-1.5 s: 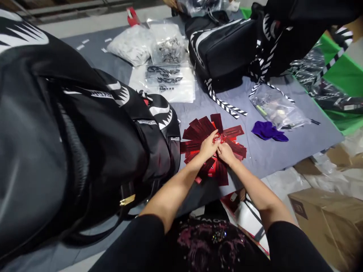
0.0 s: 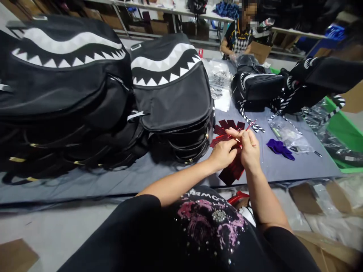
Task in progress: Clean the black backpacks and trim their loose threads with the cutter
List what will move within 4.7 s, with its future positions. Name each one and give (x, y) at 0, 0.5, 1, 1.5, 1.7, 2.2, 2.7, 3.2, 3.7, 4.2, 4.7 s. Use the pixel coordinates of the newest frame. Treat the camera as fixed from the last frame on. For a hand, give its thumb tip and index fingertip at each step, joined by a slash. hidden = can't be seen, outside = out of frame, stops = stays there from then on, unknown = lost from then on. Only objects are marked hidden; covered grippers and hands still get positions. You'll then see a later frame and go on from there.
small bunch of red and black hang tags with red strings: (233, 165) (186, 177) (162, 189) (185, 187) (188, 183) (186, 189) (198, 209) (199, 208) (197, 208) (161, 208) (113, 189)
left hand: (235, 150)/(239, 149) (191, 178)/(188, 182) (172, 174)/(172, 179) (190, 175)/(188, 179) (193, 171)/(191, 174) (192, 178)/(190, 177) (207, 196)/(201, 190) (205, 199)/(201, 196) (199, 200)/(198, 196) (161, 196)/(161, 195) (120, 175)/(121, 176)
right hand: (244, 133)/(240, 139) (177, 151)/(179, 161) (167, 161)/(168, 158) (202, 171)/(203, 165) (243, 191)/(242, 188) (209, 247)/(208, 246) outside outside outside/(185, 270) outside/(175, 271) outside

